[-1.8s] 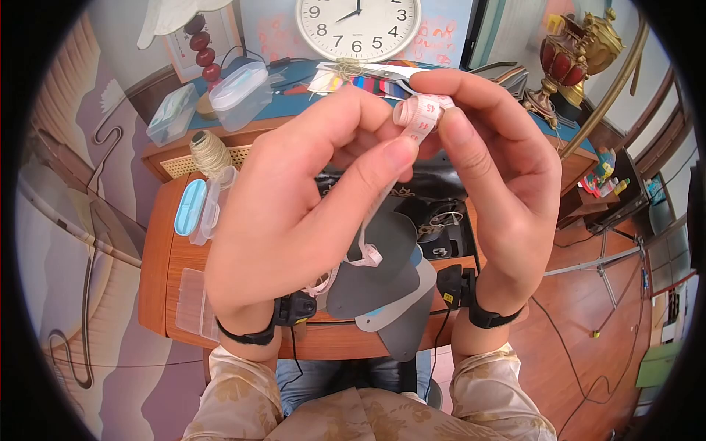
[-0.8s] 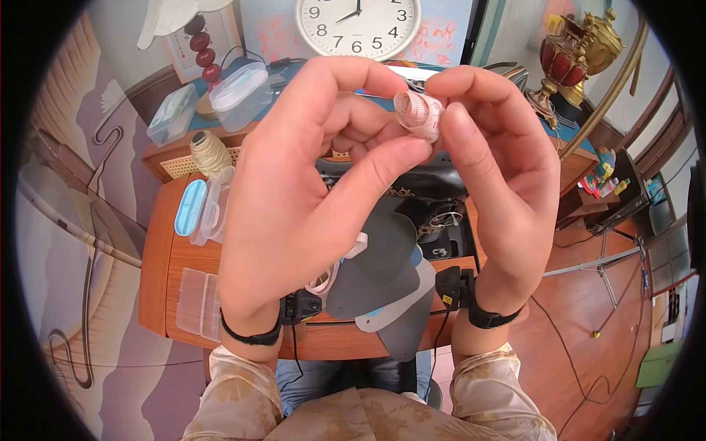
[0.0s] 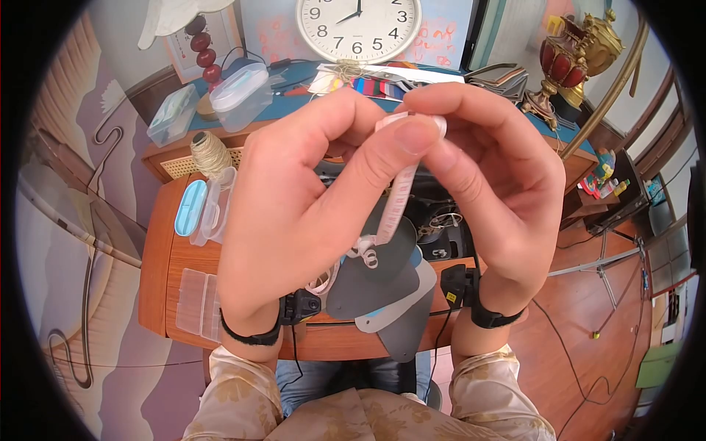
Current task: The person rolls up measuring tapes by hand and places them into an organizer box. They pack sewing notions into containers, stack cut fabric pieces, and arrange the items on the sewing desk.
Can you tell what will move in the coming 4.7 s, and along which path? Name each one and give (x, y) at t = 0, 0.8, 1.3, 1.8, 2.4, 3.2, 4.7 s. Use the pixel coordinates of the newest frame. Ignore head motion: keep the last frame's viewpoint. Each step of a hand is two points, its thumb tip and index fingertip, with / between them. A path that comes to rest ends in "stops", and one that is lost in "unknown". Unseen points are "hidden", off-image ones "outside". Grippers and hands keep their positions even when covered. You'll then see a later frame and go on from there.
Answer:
pale pink measuring tape: (409, 123) (418, 115) (429, 121) (408, 108) (413, 111) (418, 110) (399, 109)
left hand: (401, 142)/(395, 143) (403, 145)/(405, 119) (413, 163)/(411, 144) (397, 122)/(395, 99) (415, 152)/(414, 79) (417, 151)/(409, 86) (407, 132)/(401, 129)
right hand: (431, 160)/(420, 99) (459, 127)/(440, 84) (469, 106)/(440, 82) (444, 123)/(428, 86) (454, 107)/(422, 96) (457, 110)/(434, 87) (436, 152)/(424, 89)

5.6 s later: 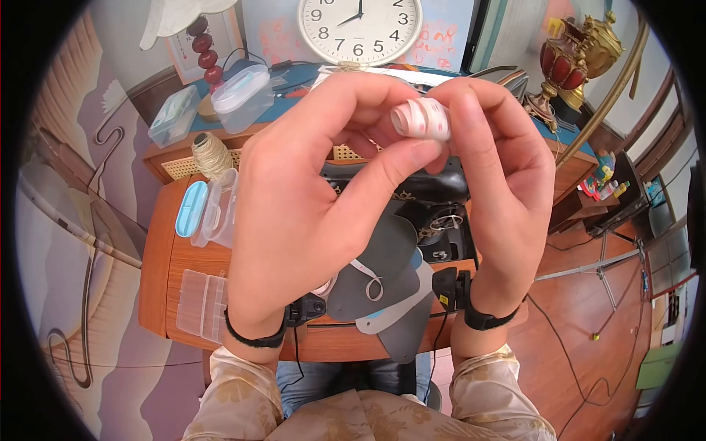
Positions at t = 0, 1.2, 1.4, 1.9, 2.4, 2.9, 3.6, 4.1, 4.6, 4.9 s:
pale pink measuring tape: (421, 119) (440, 117) (436, 125) (428, 107) (420, 103) (415, 108) (434, 109) (411, 102) (427, 114) (425, 112)
left hand: (417, 148)/(410, 103) (408, 142)/(407, 98) (416, 147)/(417, 97) (411, 135)/(406, 85) (397, 139)/(392, 94) (401, 141)/(397, 82) (400, 146)/(411, 81) (394, 133)/(396, 77) (397, 150)/(412, 78) (400, 150)/(407, 81)
right hand: (468, 107)/(438, 85) (486, 97)/(437, 95) (470, 105)/(426, 104) (460, 117)/(443, 71) (458, 125)/(443, 72) (460, 125)/(440, 73) (439, 145)/(453, 59) (435, 153)/(433, 70) (466, 107)/(434, 72) (474, 104)/(433, 73)

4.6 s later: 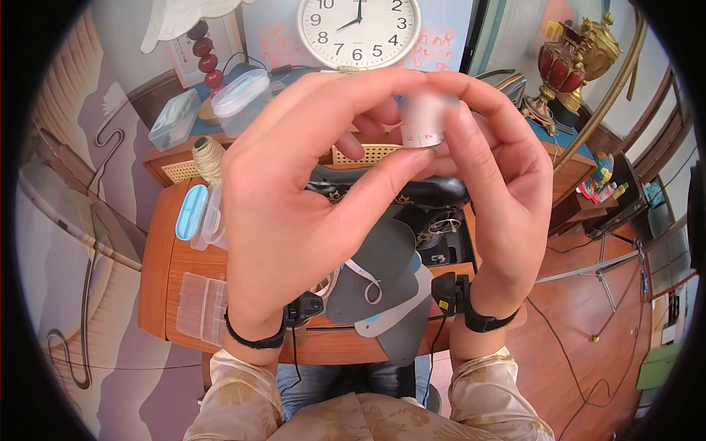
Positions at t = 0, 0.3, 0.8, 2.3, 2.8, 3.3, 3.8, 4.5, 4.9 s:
pale pink measuring tape: (424, 120) (421, 118) (411, 115) (417, 130) (409, 126) (426, 131) (448, 125) (464, 113) (440, 140)
left hand: (395, 156)/(410, 86) (398, 156)/(405, 89) (400, 152)/(394, 102) (403, 162)/(401, 103) (396, 155)/(403, 102) (400, 163)/(412, 113) (408, 179)/(405, 160) (417, 170)/(420, 153) (401, 144)/(392, 122)
right hand: (462, 114)/(431, 79) (469, 111)/(430, 80) (462, 137)/(433, 80) (463, 130)/(438, 87) (466, 127)/(439, 86) (464, 136)/(439, 89) (491, 134)/(464, 77) (500, 115)/(477, 72) (483, 133)/(459, 83)

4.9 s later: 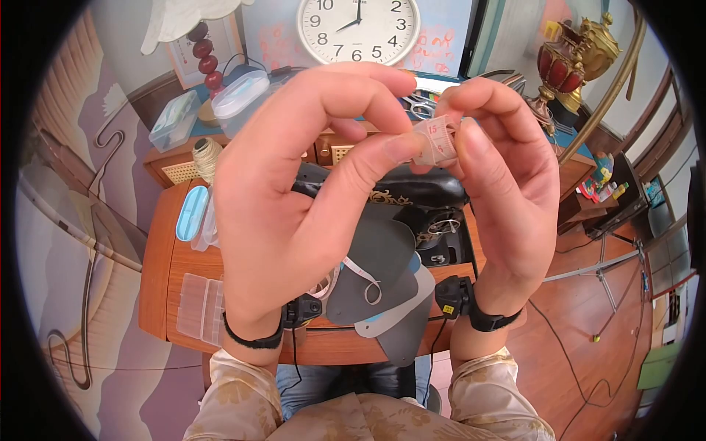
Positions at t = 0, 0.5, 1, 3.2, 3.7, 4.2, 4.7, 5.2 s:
pale pink measuring tape: (437, 141) (435, 138) (440, 178) (389, 260) stops
pale pink measuring tape: (329, 280) (329, 280) (329, 280) (329, 280) (329, 280) (329, 280) (428, 301) (491, 219)
left hand: (397, 146)/(388, 123) (419, 169)/(404, 92) (429, 202)/(440, 171) (226, 288)/(221, 280) (294, 287)/(293, 268) (336, 290)/(340, 277) (379, 274)/(387, 265) (454, 174)/(458, 148)
right hand: (479, 133)/(456, 84) (478, 120)/(440, 78) (569, 93)/(559, 71) unknown

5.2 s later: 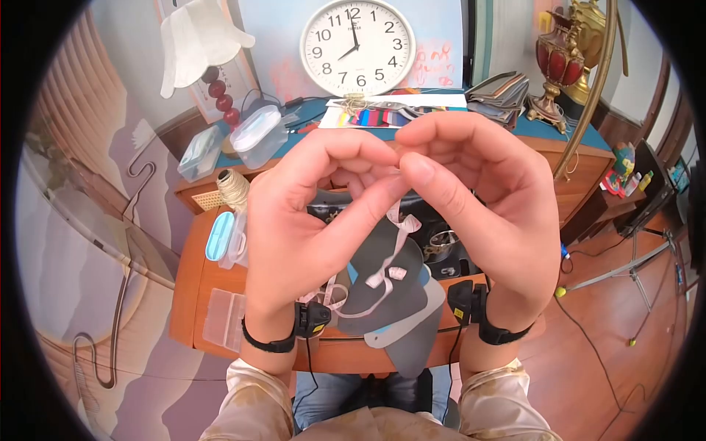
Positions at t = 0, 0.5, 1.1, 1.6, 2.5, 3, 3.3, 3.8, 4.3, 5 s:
pale pink measuring tape: (395, 217) (387, 200) (382, 189) (377, 184) (376, 169) (376, 170) (377, 168) (379, 179) (377, 166) (372, 164)
left hand: (394, 183)/(391, 159) (370, 177)/(362, 135) (356, 172)/(359, 143) (348, 172)/(353, 151) (344, 175)/(345, 152) (343, 176)/(342, 153) (341, 176)/(342, 154) (341, 179)/(344, 153) (345, 180)/(343, 151) (343, 179)/(340, 140)
right hand: (417, 170)/(410, 137) (397, 163)/(399, 120) (382, 163)/(388, 116) (377, 164)/(383, 120) (376, 178)/(378, 134) (378, 182)/(380, 147) (375, 186)/(376, 147) (382, 180)/(378, 156) (379, 168)/(385, 125) (373, 167)/(379, 126)

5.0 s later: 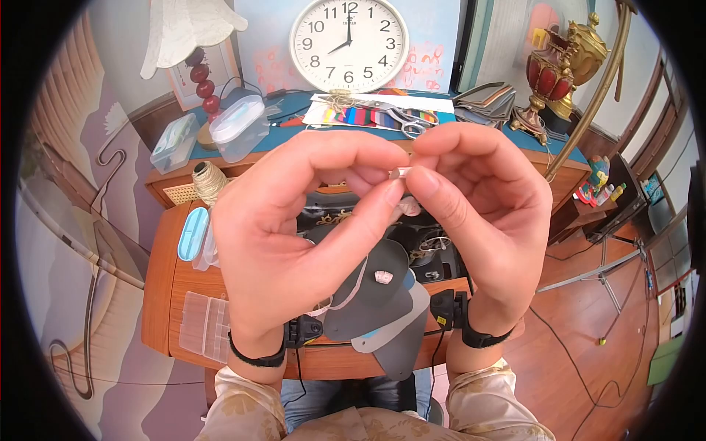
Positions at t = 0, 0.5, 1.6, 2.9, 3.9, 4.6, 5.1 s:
left hand: (380, 191)/(385, 148) (376, 180)/(373, 135) (379, 178)/(367, 126) (385, 182)/(377, 128) (378, 179)/(375, 133) (381, 176)/(375, 127) (380, 179)/(368, 126)
right hand: (417, 182)/(425, 138) (415, 189)/(422, 139) (415, 184)/(415, 136) (416, 180)/(422, 132) (408, 192)/(418, 132) (406, 192)/(417, 133) (413, 186)/(423, 127)

